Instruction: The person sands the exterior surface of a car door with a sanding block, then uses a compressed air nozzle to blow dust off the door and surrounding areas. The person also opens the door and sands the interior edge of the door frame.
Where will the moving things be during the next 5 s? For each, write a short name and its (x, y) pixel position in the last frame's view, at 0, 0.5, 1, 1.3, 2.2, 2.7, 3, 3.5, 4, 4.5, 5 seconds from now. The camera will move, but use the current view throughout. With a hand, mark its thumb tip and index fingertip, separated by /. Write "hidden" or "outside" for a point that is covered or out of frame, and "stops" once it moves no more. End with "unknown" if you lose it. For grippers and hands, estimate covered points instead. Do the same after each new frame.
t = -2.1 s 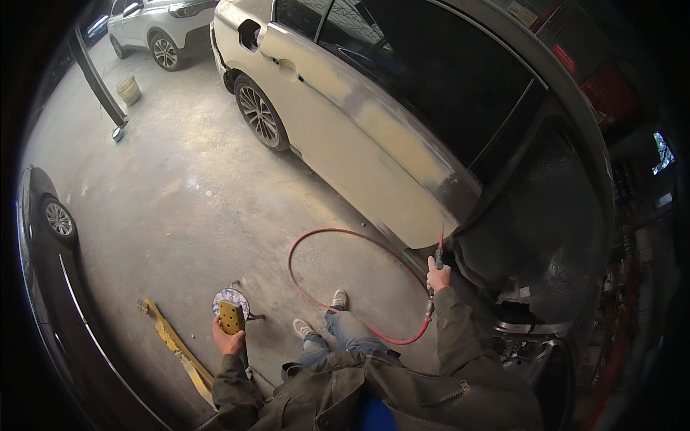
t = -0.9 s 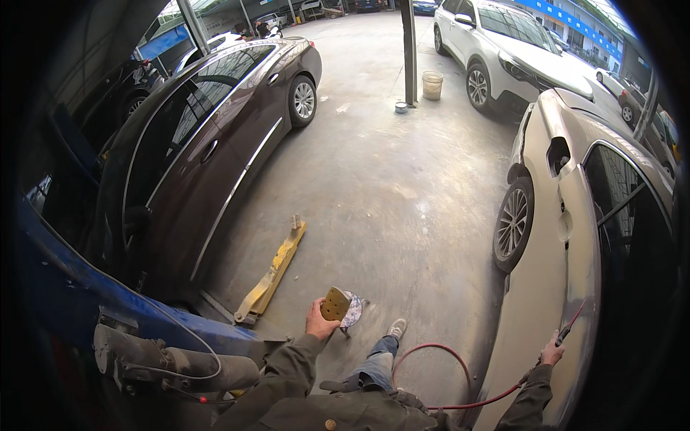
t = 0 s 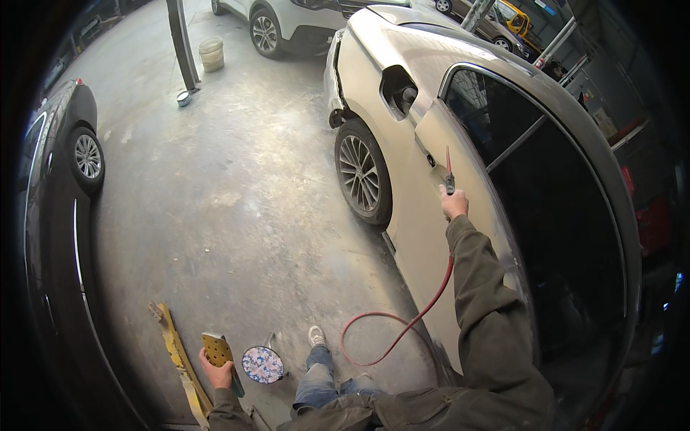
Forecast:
yellow and green sanding block: (219, 353) (226, 359) (269, 407) outside (285, 414) (272, 415) (275, 418) (265, 422) (282, 424) (277, 428) (279, 421)
air blow gun with red hose: (450, 184) (423, 235) (435, 307) (442, 337) (462, 398) (456, 399) (456, 409) (448, 429) (432, 364) (433, 403) (396, 402)
left hand: (228, 362)/(204, 347) (241, 370)/(213, 361) (282, 415)/(253, 409) outside/(261, 430) (292, 421)/(269, 403) (281, 422)/(258, 402) (283, 426)/(260, 406) (275, 429)/(253, 409) outside/(268, 414) outside/(263, 417) outside/(266, 411)
right hand: (440, 188)/(444, 201) (416, 241)/(426, 244) (431, 312)/(438, 313) (434, 343)/(440, 348) (455, 396)/(456, 401) (448, 400)/(447, 405) (451, 409)/(448, 414) (442, 421)/(437, 425) (426, 370)/(430, 373) (425, 407)/(429, 412) (399, 410)/(402, 408)

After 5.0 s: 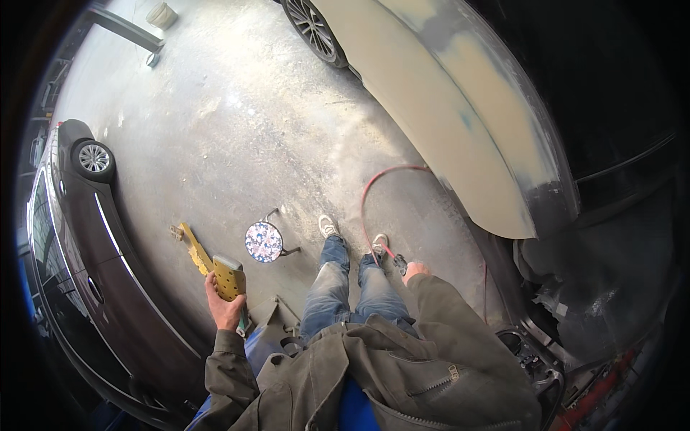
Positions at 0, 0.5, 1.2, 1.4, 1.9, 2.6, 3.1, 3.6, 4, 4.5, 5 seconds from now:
yellow and green sanding block: (230, 283) (224, 301) (190, 263) (191, 246) (193, 202) (193, 150) (160, 98) (193, 58) (212, 56) (192, 66) (186, 69)
air blow gun with red hose: (400, 264) (407, 210) (334, 166) (331, 159) outside outside outside outside (511, 99) hidden hidden
left hand: (240, 296)/(216, 272) (236, 310)/(209, 294) (202, 269)/(177, 260) (202, 251)/(178, 243) (203, 205)/(180, 201) (200, 151)/(183, 153) (165, 98)/(155, 98) (194, 62)/(191, 49) (210, 63)/(211, 43) (191, 71)/(185, 57) (189, 74)/(180, 65)
right hand: (405, 275)/(410, 273) (409, 221)/(414, 220) (343, 172)/(349, 171) (337, 166)/(346, 164) (356, 9)/(370, 15) outside/(322, 2) outside outside (505, 79)/(490, 103) unknown

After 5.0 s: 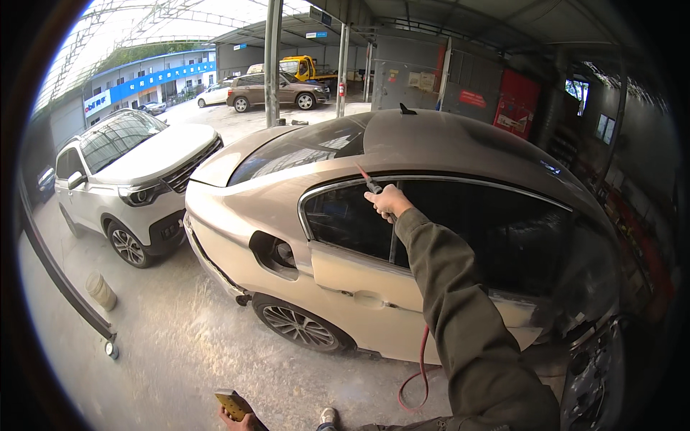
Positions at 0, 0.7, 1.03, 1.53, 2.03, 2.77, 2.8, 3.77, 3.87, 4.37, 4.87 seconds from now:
yellow and green sanding block: (236, 408) (254, 388) (271, 370) (351, 355) (412, 377) (424, 351) (426, 351) (464, 398) (461, 404) outside outside
air blow gun with red hose: (375, 189) (443, 331) (467, 372) (464, 401) (525, 368) (617, 267) (619, 271) (528, 406) (521, 405) (492, 361) (431, 357)
left hand: (248, 414)/(222, 403) (262, 393)/(241, 378) (275, 375)/(261, 354) (353, 369)/(343, 340) (415, 390)/(406, 362) (433, 361)/(417, 340) (436, 362)/(419, 341) (472, 406)/(452, 389) (469, 410)/(449, 394) outside outside
right hand: (364, 195)/(378, 208) (435, 337)/(442, 347) (457, 373)/(459, 385) (457, 404)/(460, 411) (519, 368)/(516, 381) (611, 261)/(610, 271) (613, 264)/(612, 275) (522, 409)/(523, 416) (517, 409)/(520, 414) (487, 368)/(492, 373) (426, 367)/(433, 368)

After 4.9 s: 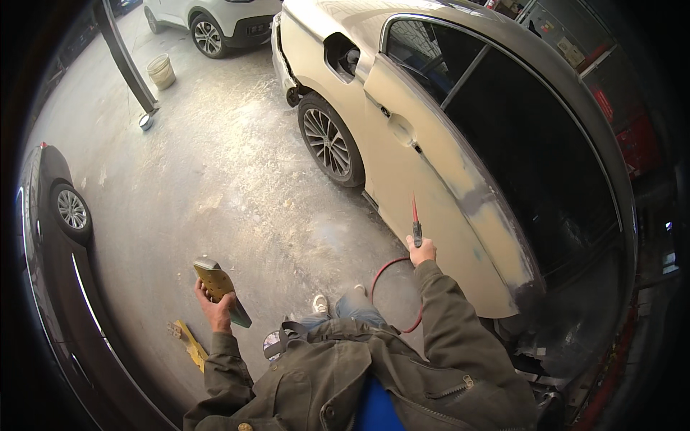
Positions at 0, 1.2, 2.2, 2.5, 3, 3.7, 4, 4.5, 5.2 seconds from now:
yellow and green sanding block: (218, 287) (213, 152) (243, 170) (223, 197) (199, 195) (187, 185) (184, 181) (183, 198) (154, 251)
air blow gun with red hose: (417, 233) (412, 200) (318, 306) (303, 308) (305, 308) (257, 235) (315, 318) (259, 325) (227, 371)
left hand: (228, 296)/(202, 277) (215, 159)/(206, 141) (232, 176)/(250, 150) (217, 200)/(233, 191) (197, 176)/(215, 188) (184, 176)/(197, 181) (181, 175)/(195, 181) (173, 191)/(197, 208) (150, 250)/(162, 269)
right hand: (406, 237)/(411, 245) (394, 174)/(394, 189) (310, 289)/(301, 290) (295, 299)/(284, 302) (295, 297)/(283, 302) (237, 224)/(244, 237) (286, 295)/(275, 300) (239, 291)/(246, 304) (201, 357)/(197, 348)

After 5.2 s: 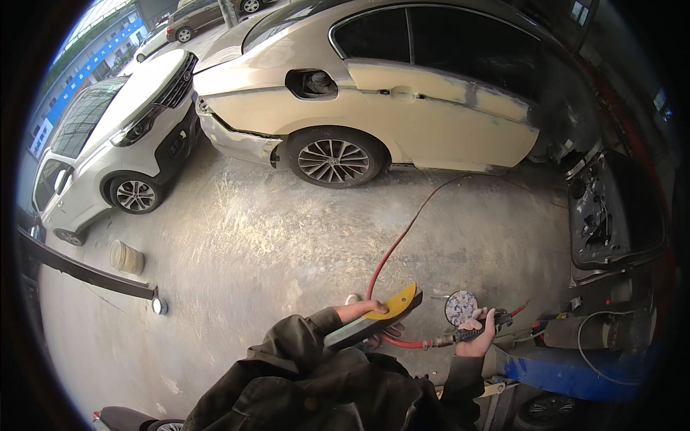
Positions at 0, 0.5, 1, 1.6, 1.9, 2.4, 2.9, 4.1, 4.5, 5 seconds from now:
yellow and green sanding block: (379, 315) (334, 337) (278, 314) (233, 312) (225, 295) (301, 278) (402, 300) (469, 299) hidden hidden
air blow gun with red hose: (491, 321) (425, 287) (290, 252) (384, 323) (408, 336) (437, 333) (437, 333) hidden hidden hidden
left hand: (385, 311)/(397, 318) (327, 328)/(362, 332) (265, 297)/(295, 297) (225, 299)/(241, 305) (215, 281)/(230, 288) (302, 274)/(301, 270) (355, 292)/(345, 267) (360, 211)/(352, 213) (354, 104)/(345, 105) (363, 98)/(361, 102)
right hand: (494, 309)/(487, 309) (423, 298)/(406, 299) (311, 341)/(320, 340) (375, 351)/(380, 350) (381, 368)/(386, 370) (304, 307)/(308, 297) (384, 316)/(384, 311) (443, 291)/(440, 294) (465, 227)/(463, 230) (426, 162)/(425, 165)

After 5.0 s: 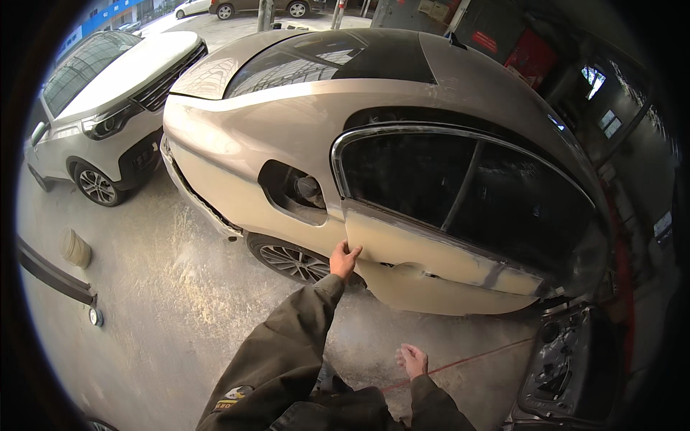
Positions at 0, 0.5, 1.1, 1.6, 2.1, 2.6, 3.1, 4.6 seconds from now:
sanded beige rear car door: (453, 250) (440, 277) (435, 278) (438, 281) (435, 279) (435, 277) (434, 276) (486, 412)
left hand: (358, 245)/(354, 243) (347, 286)/(343, 290) (344, 288)/(341, 295) (344, 287)/(341, 294) (343, 284)/(340, 291) (343, 282)/(341, 288) (343, 280)/(340, 286) (351, 321)/(368, 310)
right hand: (402, 349)/(400, 347) (385, 316)/(383, 313) (388, 308)/(384, 308) (389, 307)/(388, 309) (379, 299)/(378, 300) (383, 302)/(384, 305) (387, 301)/(384, 303) outside

